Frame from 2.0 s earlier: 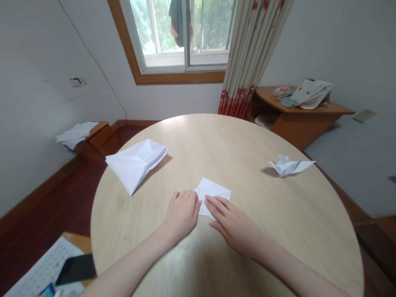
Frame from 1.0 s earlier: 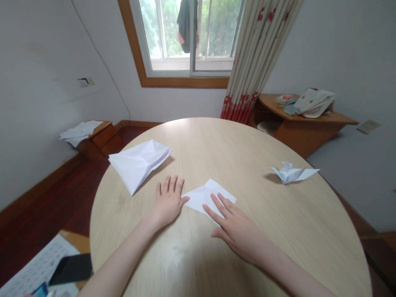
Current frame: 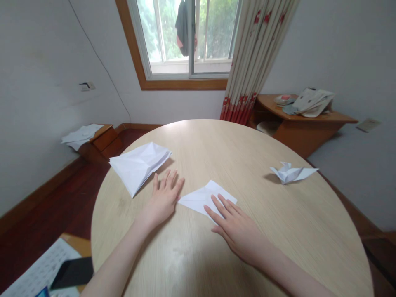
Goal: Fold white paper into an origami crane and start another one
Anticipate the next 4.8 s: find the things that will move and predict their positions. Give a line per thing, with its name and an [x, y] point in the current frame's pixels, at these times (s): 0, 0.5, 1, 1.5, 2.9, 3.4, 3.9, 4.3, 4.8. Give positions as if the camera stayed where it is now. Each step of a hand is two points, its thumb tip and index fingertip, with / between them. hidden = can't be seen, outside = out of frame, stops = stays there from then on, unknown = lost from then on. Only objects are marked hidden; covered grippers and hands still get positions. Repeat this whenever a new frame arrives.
white paper being folded: [207, 199] [212, 196] [212, 199] [211, 199] [211, 197] [210, 200] [213, 200] [213, 200] [216, 200]
left hand: [174, 194]/[183, 180] [203, 209]/[205, 208] [211, 214]/[205, 207] [207, 204]/[204, 209] [206, 202]/[200, 205] [208, 205]/[197, 205] [202, 206]/[193, 203] [197, 204]/[194, 201] [205, 205]/[215, 209]
right hand: [214, 226]/[204, 208] [215, 219]/[206, 208] [213, 213]/[208, 208] [215, 203]/[213, 206] [213, 202]/[217, 205] [215, 202]/[213, 198] [221, 202]/[216, 195] stops

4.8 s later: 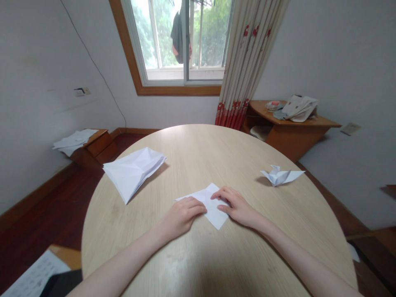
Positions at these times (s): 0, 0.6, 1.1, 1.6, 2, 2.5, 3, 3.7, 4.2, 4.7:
white paper being folded: [210, 204] [208, 205] [206, 211] [204, 215] [201, 218] [200, 217] [199, 214] [200, 208] stops
left hand: [199, 209]/[209, 213] [200, 213]/[208, 214] [194, 211]/[202, 213] [198, 210]/[199, 210] [196, 207]/[197, 208] [193, 207]/[198, 205] [197, 215]/[199, 203] [200, 210]/[201, 210] stops
right hand: [218, 206]/[212, 200] [216, 205]/[204, 198] [217, 207]/[205, 202] [219, 208]/[206, 207] [220, 213]/[209, 218] [217, 217]/[206, 223] [216, 213]/[202, 208] [210, 211]/[202, 211] [209, 206]/[208, 211] [207, 205]/[209, 208]

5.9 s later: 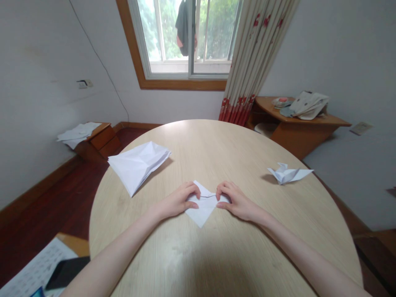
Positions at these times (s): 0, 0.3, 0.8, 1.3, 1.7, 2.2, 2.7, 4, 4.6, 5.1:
white paper being folded: [204, 204] [204, 203] [206, 203] [204, 205] [206, 208] [209, 196] [211, 198] [208, 199] [209, 203] [209, 205]
left hand: [199, 205]/[199, 201] [198, 206]/[200, 199] [200, 209]/[206, 205] [201, 203]/[202, 204] [202, 203]/[205, 207] [203, 205]/[205, 195] [200, 191]/[202, 193] [198, 204]/[203, 194] [206, 228]/[206, 204] [204, 214]/[207, 205]
right hand: [217, 204]/[218, 202] [222, 204]/[221, 202] [224, 204]/[218, 200] [223, 204]/[208, 196] [218, 205]/[208, 200] [226, 194]/[219, 196] [229, 192]/[224, 187] [216, 201]/[210, 191] [217, 202]/[206, 191] [217, 203]/[206, 192]

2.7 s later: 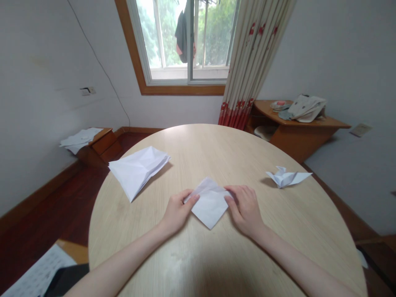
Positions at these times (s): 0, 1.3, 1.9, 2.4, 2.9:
white paper being folded: [210, 202] [207, 204] [208, 208] [209, 210] [210, 213]
left hand: [198, 195]/[201, 198] [197, 208]/[203, 199] [205, 234]/[205, 209] [203, 219]/[206, 210] [197, 208]/[207, 202]
right hand: [228, 196]/[223, 191] [215, 205]/[209, 196] [216, 206]/[205, 195] [216, 208]/[205, 196] [212, 218]/[207, 194]

